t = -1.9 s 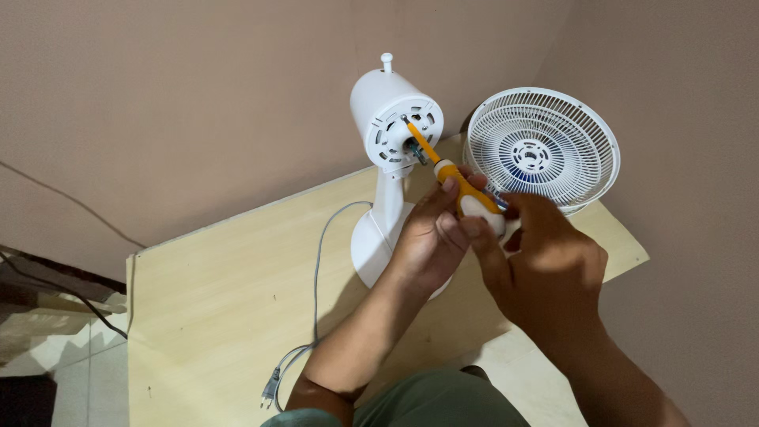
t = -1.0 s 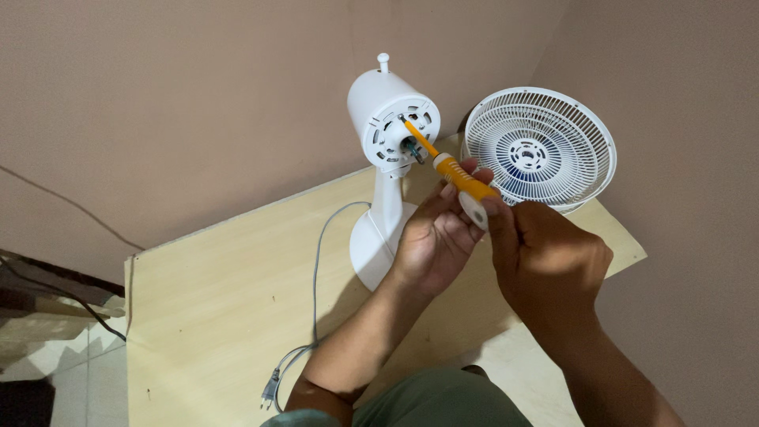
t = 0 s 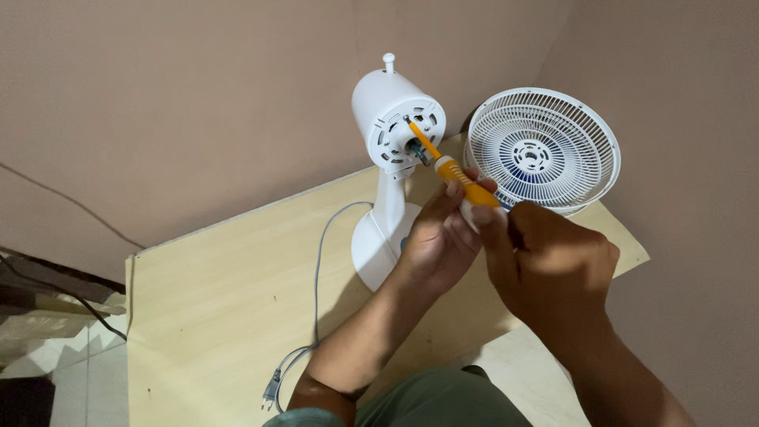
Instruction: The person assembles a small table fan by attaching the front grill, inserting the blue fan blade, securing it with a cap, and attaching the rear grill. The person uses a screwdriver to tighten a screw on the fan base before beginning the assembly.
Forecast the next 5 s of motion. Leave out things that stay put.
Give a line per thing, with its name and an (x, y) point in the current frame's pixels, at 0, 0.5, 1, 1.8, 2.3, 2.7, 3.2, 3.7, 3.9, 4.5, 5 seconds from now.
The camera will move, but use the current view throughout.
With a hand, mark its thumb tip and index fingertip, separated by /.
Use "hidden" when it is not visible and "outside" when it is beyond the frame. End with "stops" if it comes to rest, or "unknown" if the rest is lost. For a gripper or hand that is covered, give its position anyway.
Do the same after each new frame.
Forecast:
left hand: (447, 180)/(473, 180) (440, 170)/(484, 168) (451, 180)/(478, 178) (446, 179)/(483, 156) (443, 183)/(474, 160) (429, 177)/(473, 161) (429, 182)/(448, 171) (389, 175)/(341, 155) (408, 171)/(354, 128) (418, 165)/(374, 117) (418, 167)/(363, 122)
right hand: (480, 212)/(506, 244) (460, 228)/(500, 198) (474, 205)/(507, 233) (473, 215)/(510, 247) (455, 233)/(491, 190) (463, 221)/(500, 197) (464, 210)/(507, 226) (488, 198)/(502, 172) (478, 205)/(499, 170) (446, 206)/(468, 196) (447, 198)/(475, 198)

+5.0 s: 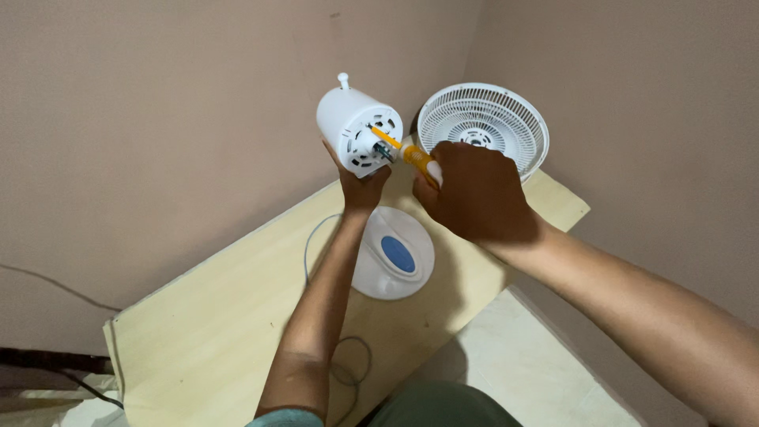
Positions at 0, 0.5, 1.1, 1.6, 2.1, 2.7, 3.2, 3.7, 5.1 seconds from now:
orange and white screwdriver: (412, 154) (405, 154) (414, 159) (423, 153) (506, 185) (478, 282) (481, 254) (478, 244) (478, 244)
white rear fan grill: (482, 139) (482, 139) (482, 139) (482, 139) (482, 139) (482, 139) (478, 143) (500, 128) (437, 187)
left hand: (384, 168)/(325, 136) (387, 170)/(326, 139) (390, 169)/(330, 144) (387, 165)/(326, 144) (388, 165)/(326, 145) (458, 223)/(434, 190) (451, 182)/(420, 178) (455, 183)/(428, 163) (375, 234)/(347, 200)
right hand: (419, 179)/(442, 175) (417, 168)/(426, 166) (419, 178)/(434, 171) (420, 164)/(446, 171) (510, 203)/(526, 199) (486, 296)/(487, 281) (497, 263)/(497, 245) (537, 227)/(547, 211) (498, 203)/(487, 195)

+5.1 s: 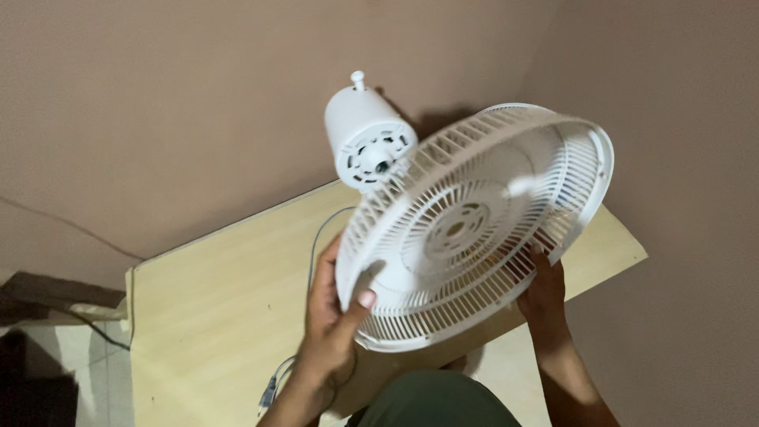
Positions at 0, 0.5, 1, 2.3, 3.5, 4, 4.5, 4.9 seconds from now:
white rear fan grill: (463, 228) (418, 204) (420, 211) (411, 181) (404, 167) (405, 172) stops
left hand: (371, 291)/(351, 235) (301, 281)/(290, 226) (304, 295)/(289, 235) (295, 246)/(278, 197) (367, 267)/(365, 252) (325, 261)/(328, 246) (304, 254)/(293, 226) (320, 261)/(315, 242)
right hand: (534, 245)/(525, 230) (510, 215)/(507, 197) (512, 215)/(513, 194) (496, 186)/(492, 171) (450, 231)/(447, 218) (520, 151)/(517, 139) (509, 167)/(503, 154) (488, 186)/(488, 173)

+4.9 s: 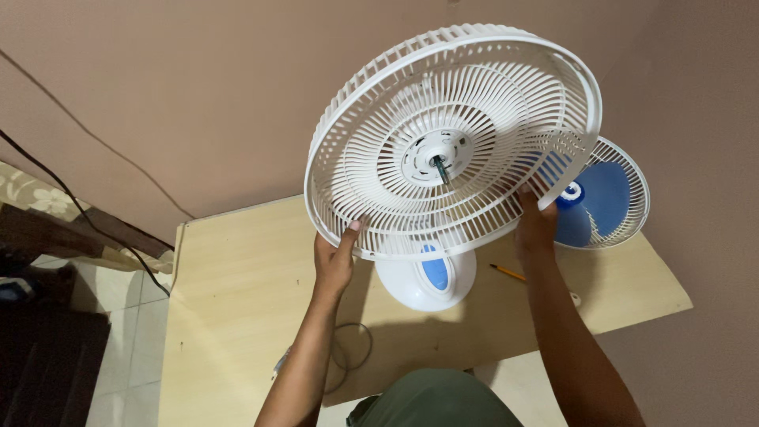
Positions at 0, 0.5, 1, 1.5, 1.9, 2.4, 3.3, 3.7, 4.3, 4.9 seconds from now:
white rear fan grill: (442, 153) (440, 151) (438, 150) (434, 147) (430, 149) (427, 155) (425, 151) (434, 145) (443, 139) (447, 139)
white plastic lock nut: (572, 190) (572, 190) (572, 190) (572, 190) (572, 190) (562, 192) (590, 187) (632, 175) (453, 171) (445, 158)
left hand: (354, 224)/(352, 208) (342, 216)/(343, 204) (415, 230)/(384, 209) (438, 176)/(438, 147) (444, 160)/(441, 147) (445, 165)/(439, 154) (442, 164)/(437, 149) (437, 175)/(440, 143) (430, 187)/(425, 139) (429, 185)/(429, 140)
right hand: (524, 187)/(526, 176) (515, 190)/(520, 176) (517, 187)/(520, 176) (528, 209)/(526, 198) (565, 207)/(576, 204) (551, 201)/(562, 182) (576, 187)/(589, 182) (613, 186)/(639, 167) (438, 191)/(462, 155) (429, 169)/(448, 138)

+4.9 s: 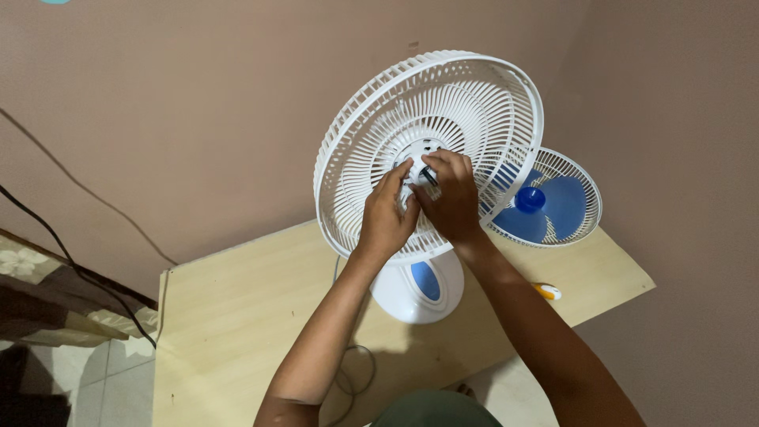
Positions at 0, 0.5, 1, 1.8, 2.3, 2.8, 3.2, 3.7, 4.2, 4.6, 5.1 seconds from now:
left hand: (414, 198)/(410, 160) (412, 190)/(407, 167) (412, 191)/(409, 167) (409, 183)/(408, 166) (411, 185)/(409, 168) (411, 184)/(407, 168) (411, 184)/(410, 168) (413, 178)/(417, 167) (416, 191)/(409, 169) (419, 187)/(425, 160) (401, 209)/(395, 179)
right hand: (411, 185)/(425, 157) (416, 184)/(422, 157) (417, 185)/(421, 158) (414, 185)/(424, 157) (414, 184)/(422, 159) (415, 186)/(418, 160) (414, 185)/(425, 160) (416, 190)/(433, 159) (418, 197)/(437, 165) (420, 201)/(433, 187) (414, 188)/(422, 160)

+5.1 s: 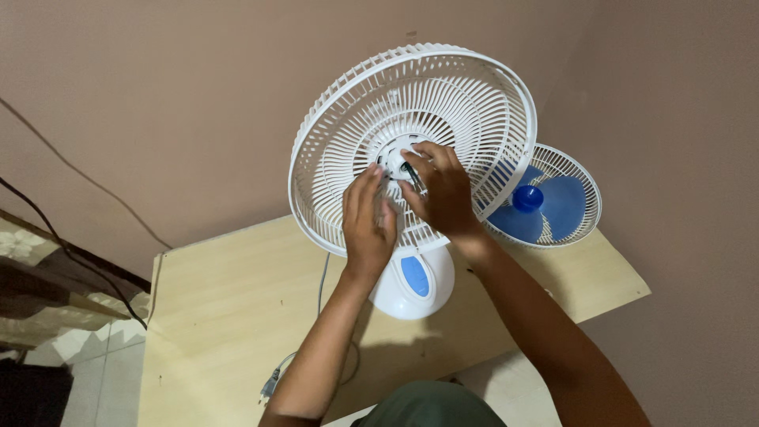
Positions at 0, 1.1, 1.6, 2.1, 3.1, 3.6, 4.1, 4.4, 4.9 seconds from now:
left hand: (383, 202)/(377, 171) (345, 246)/(299, 217) (361, 254)/(335, 227) (363, 254)/(346, 235) stops
right hand: (398, 182)/(406, 152) (399, 183)/(416, 150) (396, 181)/(417, 154) (388, 184)/(426, 152) (400, 182)/(405, 146) (390, 170)/(420, 160) (401, 180)/(405, 153) (391, 171)/(425, 167) (396, 179)/(413, 152)

